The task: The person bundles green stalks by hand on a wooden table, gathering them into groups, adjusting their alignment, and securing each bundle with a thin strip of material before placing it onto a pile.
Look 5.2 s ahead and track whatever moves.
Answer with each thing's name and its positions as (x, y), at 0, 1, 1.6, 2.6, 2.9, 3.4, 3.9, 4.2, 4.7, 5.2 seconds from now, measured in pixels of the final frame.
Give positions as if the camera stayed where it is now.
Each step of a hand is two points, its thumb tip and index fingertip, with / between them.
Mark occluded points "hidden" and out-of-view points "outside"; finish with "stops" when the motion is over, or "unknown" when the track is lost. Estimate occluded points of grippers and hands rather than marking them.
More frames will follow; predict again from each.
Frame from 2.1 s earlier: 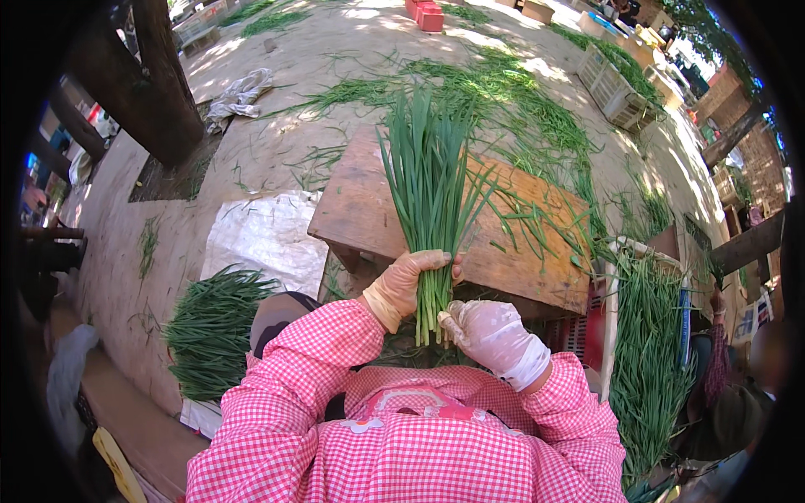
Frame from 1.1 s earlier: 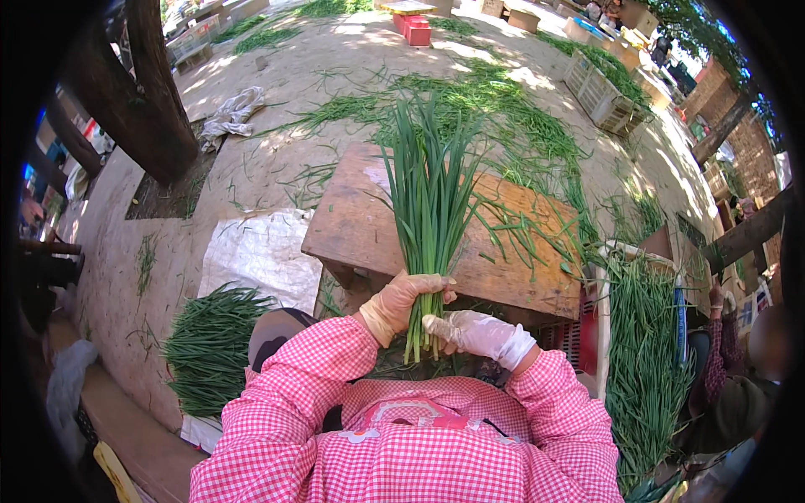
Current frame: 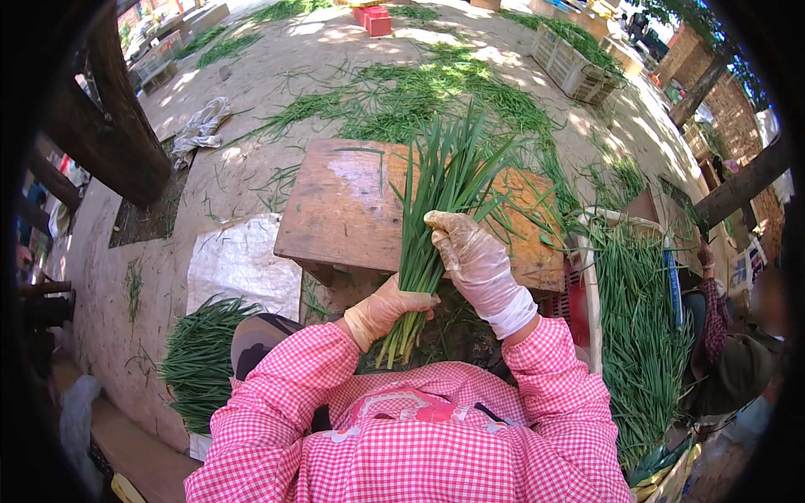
bunch of green stalks: (428, 236) (438, 245) (437, 239) (443, 249) (444, 250) (442, 250) (453, 260) (451, 258) (421, 247) (440, 251)
left hand: (437, 301)/(438, 289) (434, 309)/(438, 281) (436, 309)/(437, 294) (433, 316)/(438, 294) (432, 316)/(437, 295) (429, 317)/(436, 296) (427, 323)/(438, 303) (428, 323)/(438, 302) (422, 303)/(422, 286) (417, 317)/(427, 292)
right hand: (439, 235)/(436, 221) (425, 266)/(437, 246) (445, 247)/(446, 230) (466, 244)/(486, 228) (466, 240)/(482, 225) (558, 199)/(557, 187) (503, 215)/(513, 201) (496, 220)/(505, 215) (497, 232)/(510, 200) (559, 209)/(566, 185)

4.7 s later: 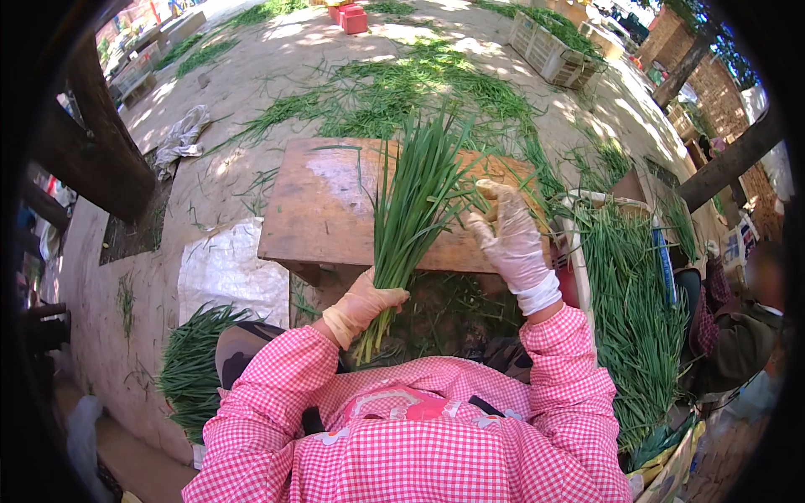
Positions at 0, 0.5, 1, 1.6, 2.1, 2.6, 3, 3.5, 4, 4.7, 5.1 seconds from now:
bunch of green stalks: (401, 239) (421, 242) (427, 255) (428, 252) (437, 260) (427, 250) (428, 249) (426, 255) (430, 258) (426, 258) (411, 249)
left hand: (406, 295)/(405, 278) (402, 310)/(410, 285) (402, 318)/(410, 297) (397, 311)/(403, 287) (391, 305)/(397, 279) (381, 299)/(384, 268) (376, 295)/(379, 263) (372, 296)/(373, 262) (371, 297)/(376, 264) (371, 296)/(378, 268) (391, 310)/(401, 287)
right hand: (476, 218)/(486, 185) (538, 191)/(544, 166) (469, 235)/(485, 208) (514, 198)/(523, 179) (502, 212)/(512, 204) (517, 216)/(517, 221) (544, 200)/(537, 204) (489, 253)/(496, 240) (515, 208)/(523, 214) (514, 241)/(521, 228) (550, 187)/(537, 196)

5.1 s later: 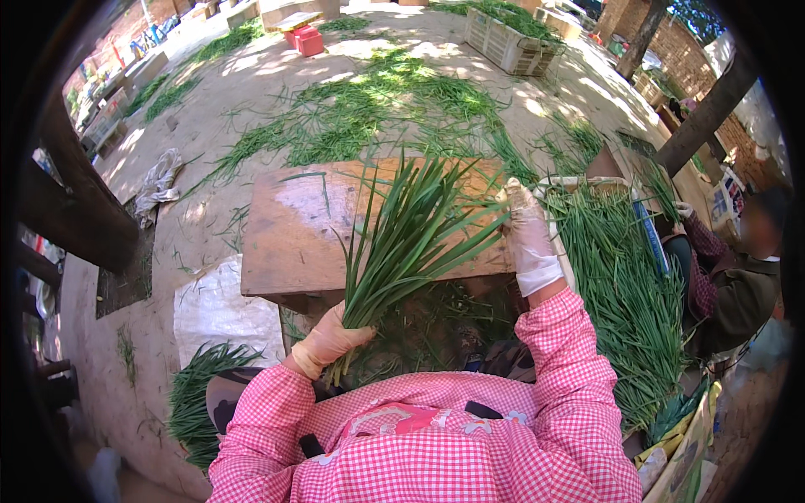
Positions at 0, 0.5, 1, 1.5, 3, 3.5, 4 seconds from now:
bunch of green stalks: (386, 267) (361, 251) (404, 274) (384, 258) (260, 221) (271, 221) (266, 230)
left hand: (376, 329)/(382, 305) (367, 327)/(373, 312) (376, 345)/(387, 322) (379, 337)/(382, 323) (266, 217)/(274, 197) (277, 215)/(280, 197) (258, 229)/(276, 194)
right hand: (516, 183)/(505, 194) (487, 222)/(484, 207) (469, 207)/(483, 191) (547, 174)/(536, 183) (382, 209)/(374, 214) (340, 262)/(338, 237) (334, 264)/(335, 260)

